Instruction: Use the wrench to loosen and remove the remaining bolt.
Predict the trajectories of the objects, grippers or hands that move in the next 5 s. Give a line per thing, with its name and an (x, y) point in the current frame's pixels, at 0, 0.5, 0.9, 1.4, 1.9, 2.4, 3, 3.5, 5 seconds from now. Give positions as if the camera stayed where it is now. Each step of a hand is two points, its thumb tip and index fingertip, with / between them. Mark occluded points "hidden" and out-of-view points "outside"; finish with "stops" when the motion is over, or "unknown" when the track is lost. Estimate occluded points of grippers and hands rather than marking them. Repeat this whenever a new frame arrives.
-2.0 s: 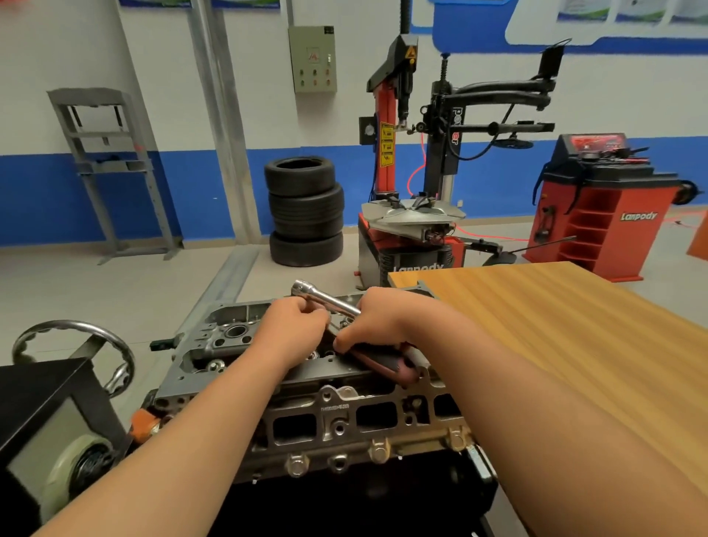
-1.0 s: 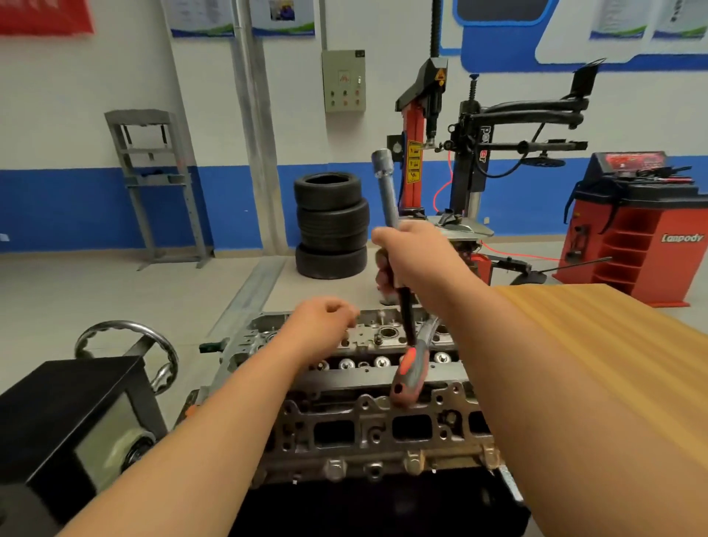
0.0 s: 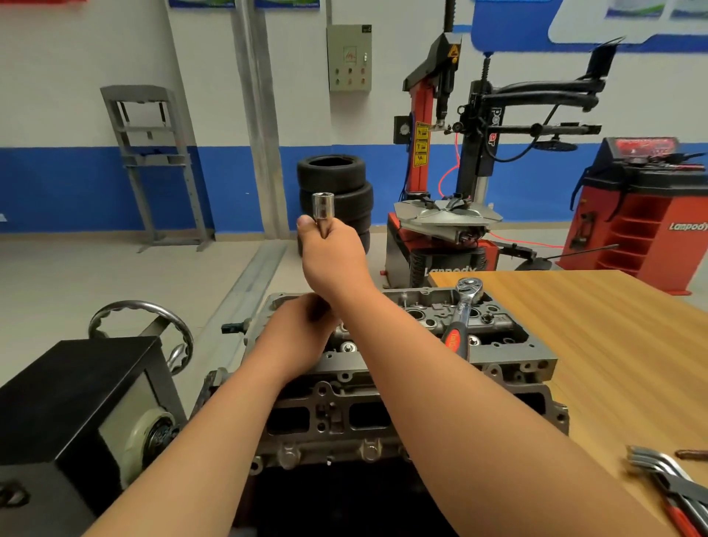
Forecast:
left hand: (337, 302)/(336, 323) (326, 273)/(338, 285) (341, 281)/(347, 284) (344, 283)/(348, 285) (336, 300)/(334, 287) (335, 297)/(336, 286) (338, 303)/(343, 301) (336, 301)/(335, 294) (288, 247)/(328, 260)
right hand: (303, 214)/(304, 242) (305, 197)/(311, 214) (290, 194)/(317, 218) (284, 180)/(284, 200) (309, 254)/(321, 277) (312, 265)/(335, 282) (310, 264)/(321, 266) (310, 269)/(317, 282) (333, 215)/(300, 244)

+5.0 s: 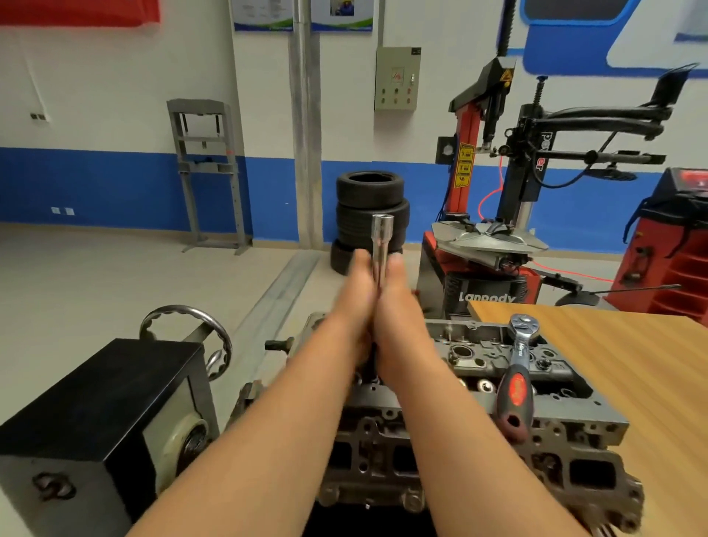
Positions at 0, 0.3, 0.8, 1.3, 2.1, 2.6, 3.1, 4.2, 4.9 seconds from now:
chrome socket extension bar with black bit: (378, 288) (374, 297) (377, 291) (373, 291) (377, 274) (377, 290) (388, 266) (398, 255) (459, 261)
left hand: (345, 276)/(382, 290) (345, 252)/(389, 268) (371, 279)/(405, 280) (339, 258)/(370, 257) (385, 265)/(420, 290) (306, 278)/(337, 279) (373, 278)/(414, 281) (393, 369)/(360, 371) (351, 247)/(353, 262)
right hand: (391, 244)/(351, 270) (408, 244)/(368, 261) (414, 233)/(390, 251) (425, 237)/(391, 257) (416, 220)/(393, 235) (410, 234)/(380, 252) (410, 228)/(379, 249) (376, 270)/(386, 279) (436, 258)/(432, 266)

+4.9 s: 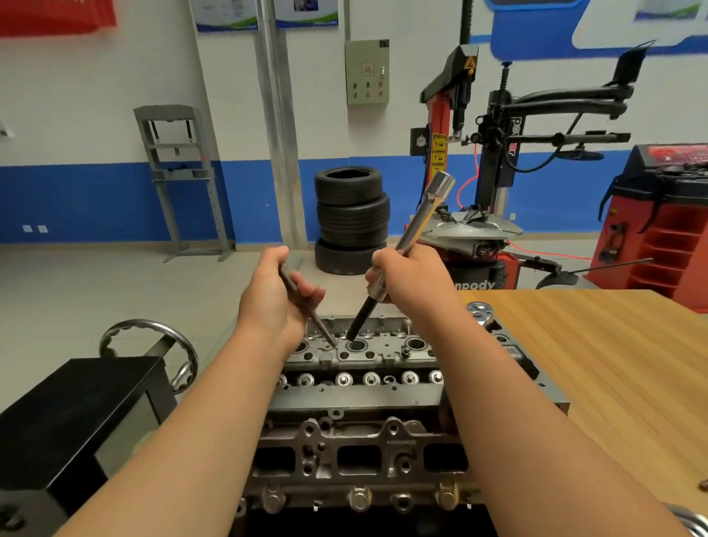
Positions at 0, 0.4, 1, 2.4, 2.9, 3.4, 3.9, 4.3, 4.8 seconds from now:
chrome socket extension bar with black bit: (399, 255) (343, 264) (333, 272) (327, 273) stops
long dark bolt: (306, 307) (299, 309) (283, 304) (292, 308) (303, 313) hidden hidden hidden hidden
left hand: (291, 249)/(293, 263) (299, 311)/(293, 291) (292, 298)/(286, 285) (305, 302)/(310, 302) (322, 303)/(319, 290) (323, 303)/(327, 303) (336, 302)/(338, 305) (340, 299)/(327, 305) (340, 300)/(324, 305)
right hand: (377, 253)/(372, 262) (332, 233)/(323, 255) (317, 252)/(317, 278) (314, 237)/(312, 247) (315, 235)/(326, 248) (305, 244)/(312, 246) (311, 249)/(314, 256) (309, 253)/(314, 262) (311, 258)/(317, 260)

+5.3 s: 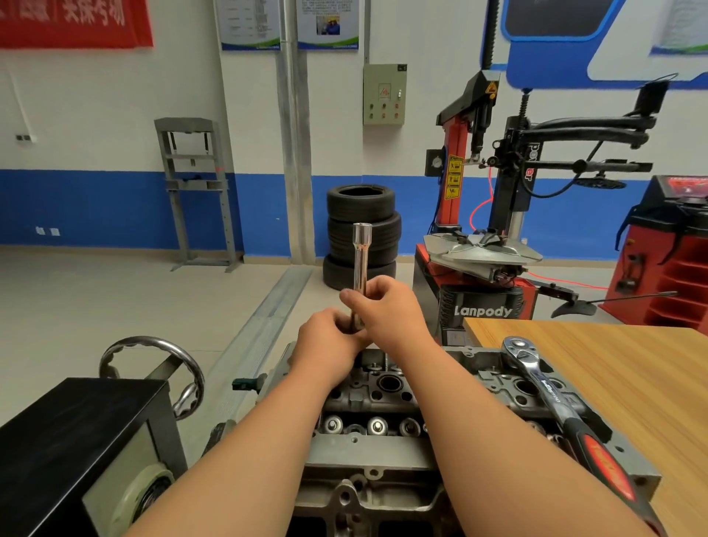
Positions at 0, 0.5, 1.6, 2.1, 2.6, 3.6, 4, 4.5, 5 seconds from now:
left hand: (371, 330)/(356, 332) (369, 330)/(353, 341) (373, 325)/(372, 328) (373, 326)/(363, 328) (376, 330)/(355, 337) (373, 325)/(359, 335) (374, 328)/(366, 331) stops

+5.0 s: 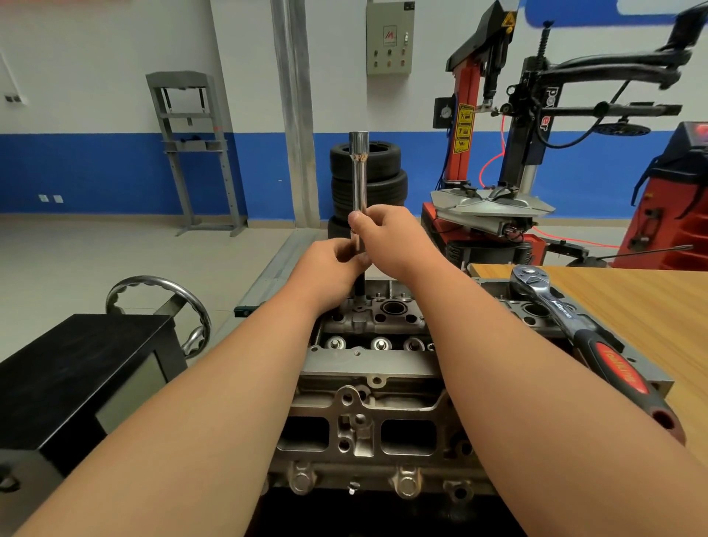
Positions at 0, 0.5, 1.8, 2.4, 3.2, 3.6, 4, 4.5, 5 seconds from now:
left hand: (373, 251)/(372, 254) (365, 254)/(362, 260) (370, 245)/(369, 251) (370, 250)/(356, 246) (374, 251)/(365, 256) (373, 249)/(369, 255) (371, 246)/(374, 244) (374, 250)/(378, 252) (370, 243)/(366, 246)

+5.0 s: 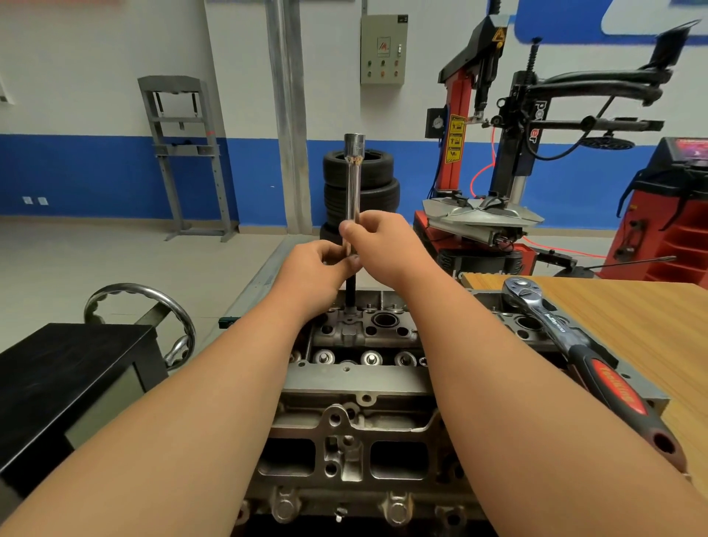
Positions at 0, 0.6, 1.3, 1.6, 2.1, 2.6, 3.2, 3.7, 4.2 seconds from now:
left hand: (362, 253)/(357, 256) (362, 271)/(358, 269) (363, 281)/(356, 283) (369, 279)/(354, 286) (363, 277)/(347, 287) (365, 276)/(355, 282) (367, 274)/(345, 286) (367, 272)/(344, 284) (365, 266)/(361, 269)
right hand: (341, 224)/(344, 241) (326, 244)/(348, 230) (335, 245)/(336, 252) (328, 245)/(352, 253) (333, 250)/(351, 260) (337, 242)/(347, 259) (326, 237)/(345, 251) (330, 236)/(350, 247) (345, 235)/(340, 247)

